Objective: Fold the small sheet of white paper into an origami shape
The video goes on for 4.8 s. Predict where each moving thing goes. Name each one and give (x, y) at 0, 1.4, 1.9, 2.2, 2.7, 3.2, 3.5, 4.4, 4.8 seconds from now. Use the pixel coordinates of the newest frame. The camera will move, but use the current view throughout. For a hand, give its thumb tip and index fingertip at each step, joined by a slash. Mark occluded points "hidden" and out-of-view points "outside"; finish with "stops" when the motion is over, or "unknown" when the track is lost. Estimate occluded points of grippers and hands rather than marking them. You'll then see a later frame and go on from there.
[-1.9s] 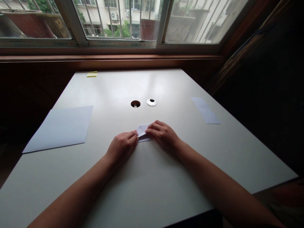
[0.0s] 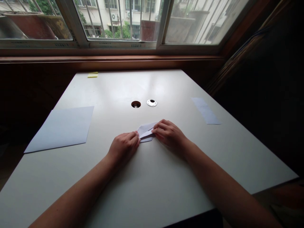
small folded white origami paper: (145, 133) (150, 138) (146, 134) stops
left hand: (138, 141)/(139, 140) (148, 159)/(156, 150) (148, 155)/(154, 144) (147, 157)/(156, 149) (147, 160)/(157, 155) (146, 160)/(156, 157) (145, 158)/(154, 154) stops
right hand: (156, 134)/(152, 134) (156, 129)/(155, 128) (151, 134)/(151, 129) (150, 135)/(150, 129) (150, 134)/(150, 129) (150, 135)/(150, 129) (150, 138)/(149, 130) (151, 143)/(148, 131) (150, 144)/(148, 131)

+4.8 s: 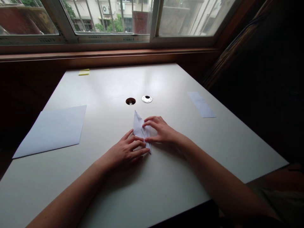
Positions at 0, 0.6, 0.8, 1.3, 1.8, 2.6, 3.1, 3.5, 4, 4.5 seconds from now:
small folded white origami paper: (142, 131) (141, 131) (141, 131) (141, 131) (142, 132) (142, 131) (133, 128) (128, 126) stops
left hand: (141, 155)/(151, 151) (142, 156)/(152, 152) (141, 156)/(151, 152) (141, 157)/(151, 153) (140, 158)/(151, 152) (140, 160)/(151, 152) (138, 147)/(146, 139) (133, 141)/(139, 131) (131, 137)/(134, 126) (130, 136)/(131, 124)
right hand: (146, 141)/(143, 128) (146, 136)/(144, 126) (145, 131)/(145, 123) (145, 125)/(147, 119) (141, 117)/(145, 112) (135, 110)/(140, 103) (142, 103)/(141, 105) (144, 125)/(141, 124) (145, 136)/(138, 132) (150, 137)/(143, 138)

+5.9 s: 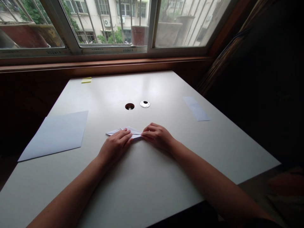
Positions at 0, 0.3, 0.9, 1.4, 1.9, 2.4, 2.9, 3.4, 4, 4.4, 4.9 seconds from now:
left hand: (131, 141)/(134, 135) (131, 141)/(133, 139) (130, 139)/(130, 139) (129, 140)/(132, 140) (130, 140)/(134, 138) (130, 138)/(132, 139) (131, 140)/(133, 140) (132, 139)/(132, 139) (132, 141)/(133, 140) stops
right hand: (144, 137)/(142, 137) (144, 137)/(142, 137) (146, 136)/(145, 138) (146, 136)/(146, 137) (144, 137)/(144, 139) (145, 137)/(146, 138) (143, 141)/(145, 141) (143, 141)/(142, 142) (151, 139)/(149, 139) (155, 138)/(153, 138) (152, 140)/(151, 141)

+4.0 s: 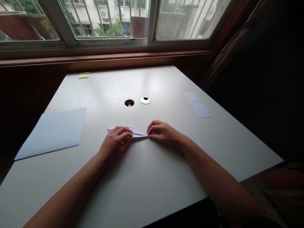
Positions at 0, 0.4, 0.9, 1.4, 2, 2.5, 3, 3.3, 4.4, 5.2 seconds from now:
small folded white origami paper: (129, 132) (129, 133) (129, 132) (129, 132) (129, 133) (129, 133) (129, 133) (129, 133) (129, 132) (125, 138)
left hand: (131, 138)/(133, 138) (131, 139)/(134, 138) (131, 139)/(133, 139) (131, 138)/(133, 139) (130, 135)/(130, 136) (129, 133)/(129, 135) (134, 137)/(134, 136) (132, 136)/(133, 136) (134, 143)/(140, 140) (135, 143)/(138, 141)
right hand: (151, 137)/(149, 137) (155, 135)/(153, 135) (152, 137)/(151, 139) (151, 138)/(149, 139) (144, 137)/(144, 138) (143, 136)/(143, 137) (142, 137)/(142, 138) (144, 134)/(142, 135) (145, 141)/(143, 142) (146, 139)/(145, 141)

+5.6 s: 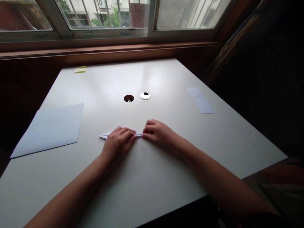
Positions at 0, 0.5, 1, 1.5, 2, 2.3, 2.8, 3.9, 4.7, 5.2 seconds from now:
left hand: (135, 137)/(135, 139) (134, 135)/(134, 137) (133, 135)/(133, 136) (133, 135)/(133, 137) (135, 136)/(134, 136) (134, 135)/(134, 136) (134, 135)/(134, 136) (133, 140)/(142, 136) stops

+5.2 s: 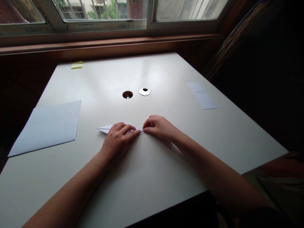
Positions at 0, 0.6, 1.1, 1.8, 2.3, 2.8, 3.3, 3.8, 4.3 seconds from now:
small folded white origami paper: (123, 130) (124, 129) (125, 128) (123, 128) (124, 128) (123, 127) (125, 123) (125, 123) (128, 125)
left hand: (133, 136)/(141, 131) (129, 129)/(129, 132) (127, 128)/(127, 129) (121, 126)/(125, 125) (123, 126)/(121, 130) (121, 125)/(121, 124) (127, 131)/(133, 126) (125, 129)/(129, 123) (124, 125)/(124, 124)
right hand: (145, 130)/(144, 130) (145, 130)/(144, 130) (144, 130)/(138, 130) (143, 134)/(133, 131) (142, 136)/(133, 131) (141, 136)/(133, 130) (138, 137)/(132, 127) (138, 138)/(131, 128) (137, 141)/(131, 134)

